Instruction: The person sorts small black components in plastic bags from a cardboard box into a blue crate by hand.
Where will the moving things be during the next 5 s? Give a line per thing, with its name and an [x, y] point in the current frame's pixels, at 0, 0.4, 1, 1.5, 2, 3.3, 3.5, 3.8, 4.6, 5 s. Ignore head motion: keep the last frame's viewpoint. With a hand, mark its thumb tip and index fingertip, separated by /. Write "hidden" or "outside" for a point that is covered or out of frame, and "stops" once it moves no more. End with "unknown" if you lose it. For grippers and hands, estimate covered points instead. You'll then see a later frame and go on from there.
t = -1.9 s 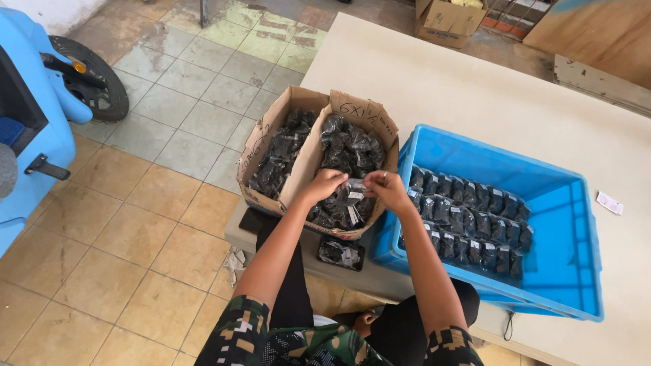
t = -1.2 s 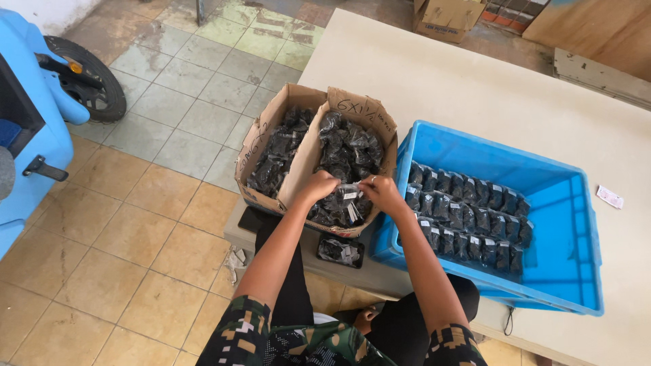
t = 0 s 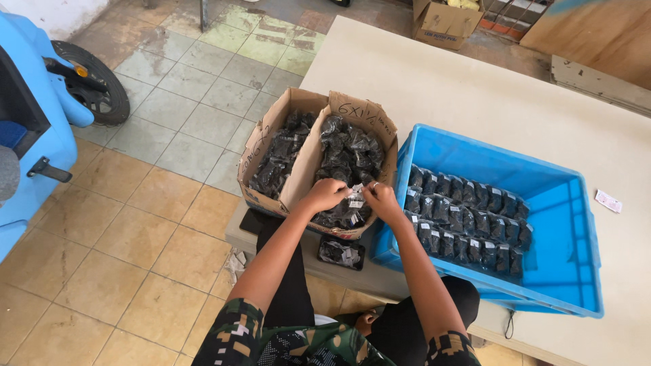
small metal stapler: [354, 219] [354, 219] [354, 219] [354, 219] [354, 219] [354, 219] [354, 219] [354, 219] [374, 179] [366, 180]
right hand: [364, 191]/[367, 195] [357, 200]/[355, 191] [358, 198]/[354, 191] [362, 195]/[358, 186] [356, 201]/[355, 199] [349, 202]/[350, 193] [354, 196]/[352, 195] [350, 187]/[352, 191] [397, 169]/[375, 173] [390, 169]/[368, 174]

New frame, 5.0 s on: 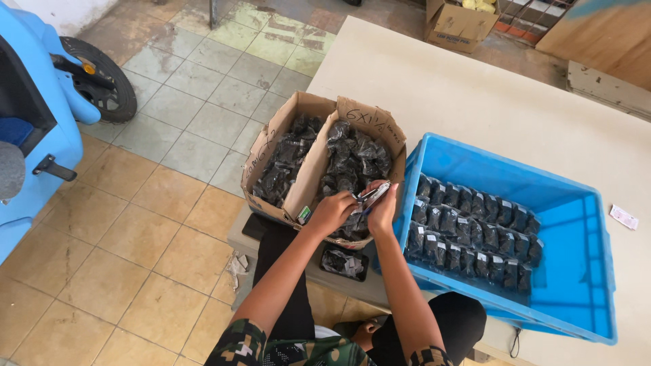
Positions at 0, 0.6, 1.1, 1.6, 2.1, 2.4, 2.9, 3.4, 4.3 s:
small metal stapler: [374, 195] [378, 197] [385, 198] [395, 193] [385, 201] [396, 200] [390, 200] [375, 197] [381, 200]
left hand: [356, 203]/[356, 206] [359, 203]/[360, 206] [367, 212]/[365, 213] [363, 202]/[363, 203] [358, 201]/[358, 201] [354, 199]/[356, 197] [350, 193]/[352, 196] [353, 201]/[353, 204] [362, 207]/[364, 209]
right hand: [399, 182]/[375, 186] [407, 185]/[379, 192] [412, 188]/[384, 195] [377, 185]/[385, 194] [364, 202]/[377, 206] [373, 197]/[388, 203] [372, 195]/[382, 204] [407, 182]/[383, 187] [412, 192]/[387, 197]

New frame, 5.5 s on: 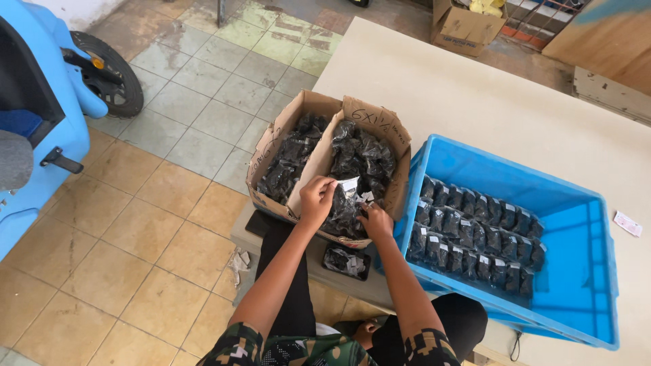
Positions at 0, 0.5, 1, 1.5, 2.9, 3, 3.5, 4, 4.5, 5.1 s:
labelled plastic bag of black parts: [345, 197] [354, 200] [370, 194] [365, 192] [403, 189] [406, 194] [462, 231] [454, 243] [450, 247] hidden
left hand: [333, 180]/[336, 181] [345, 183]/[346, 182] [370, 208]/[362, 196] [361, 208]/[357, 196] [400, 200]/[396, 189] [406, 207]/[403, 197] [457, 236]/[454, 229] [459, 233]/[450, 246] [467, 230]/[447, 250] [411, 205]/[427, 206]
right hand: [357, 218]/[362, 206] [368, 201]/[363, 193] [373, 208]/[377, 197] [364, 210]/[375, 201] [401, 196]/[405, 191] [405, 197]/[408, 189] [456, 233]/[465, 229] [442, 254]/[457, 241] [449, 255]/[452, 245] [430, 217]/[427, 204]

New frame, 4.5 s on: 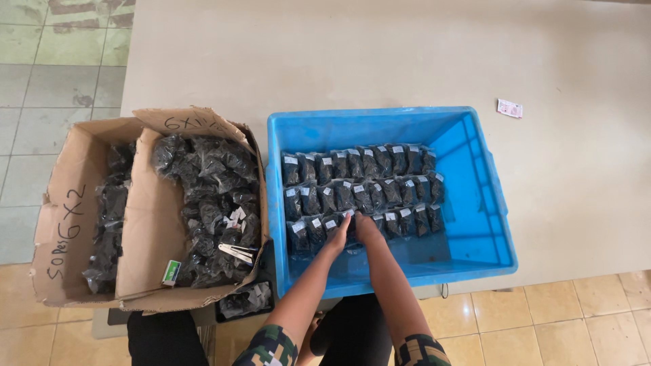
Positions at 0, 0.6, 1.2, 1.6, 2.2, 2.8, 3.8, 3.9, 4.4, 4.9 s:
clear plastic bag of black parts: hidden hidden hidden [194, 258] [179, 233] [179, 269] [193, 291] stops
left hand: [352, 212]/[347, 232] [262, 235]/[288, 221] [167, 262]/[179, 250] [158, 262]/[175, 251] [163, 245]/[172, 232] [186, 268]/[176, 259] [164, 287]/[173, 282] [164, 286]/[173, 280] [183, 292]/[184, 282] [188, 280]/[191, 276]
right hand: [356, 228]/[357, 214] [299, 228]/[287, 218] [204, 241]/[205, 231] [206, 248]/[204, 236] [190, 244]/[217, 212] [192, 265]/[191, 240] [209, 257]/[212, 255] [209, 257]/[211, 255] [208, 264]/[207, 261] [193, 275]/[191, 269]

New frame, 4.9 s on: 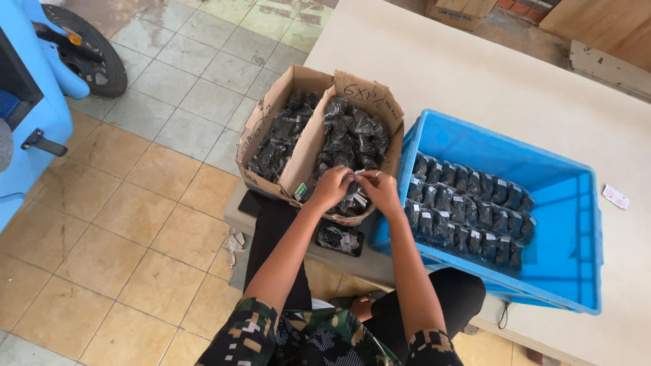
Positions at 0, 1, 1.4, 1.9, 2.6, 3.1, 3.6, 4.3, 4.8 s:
small metal stapler: [360, 201] [360, 201] [348, 188] [355, 180] [354, 175] stops
clear plastic bag of black parts: [353, 187] [342, 183] [336, 162] [336, 165] [343, 172] stops
left hand: [354, 179]/[355, 178] [344, 171]/[346, 170] [329, 150]/[331, 150] [326, 154]/[328, 153] [344, 161]/[347, 159] [348, 165]/[351, 162] [344, 165]/[347, 164] stops
right hand: [357, 178]/[356, 174] [349, 171]/[348, 169] [344, 193]/[352, 179] [357, 185]/[354, 178] [348, 179]/[354, 169] [351, 181]/[361, 166] [348, 180]/[356, 166] stops

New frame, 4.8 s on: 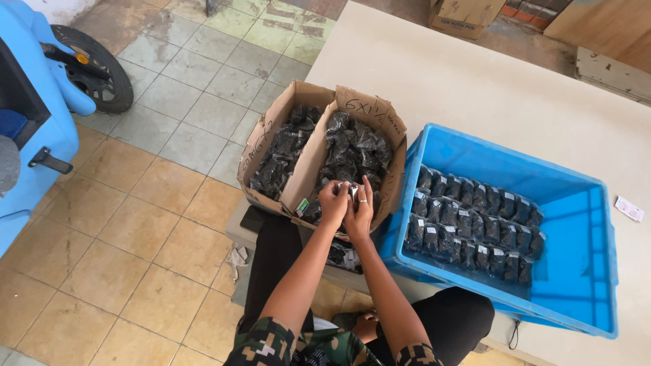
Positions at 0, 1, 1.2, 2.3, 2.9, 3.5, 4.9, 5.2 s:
small metal stapler: [354, 195] [360, 203] [360, 205] [361, 216] stops
clear plastic bag of black parts: [344, 191] [343, 204] [343, 207] [352, 195] [347, 207] [343, 203] stops
left hand: [346, 183]/[348, 186] [331, 187]/[334, 197] [335, 184]/[336, 196] [364, 203]/[353, 179] [355, 222]/[349, 195] [350, 216]/[348, 196] [349, 216]/[353, 193] [347, 216]/[345, 191]
right hand: [347, 195]/[353, 182] [359, 214]/[360, 205] [355, 194]/[352, 191] [359, 180]/[370, 172] [358, 196]/[356, 193] [352, 199]/[355, 197] [358, 172]/[346, 186] [346, 205]/[349, 189]

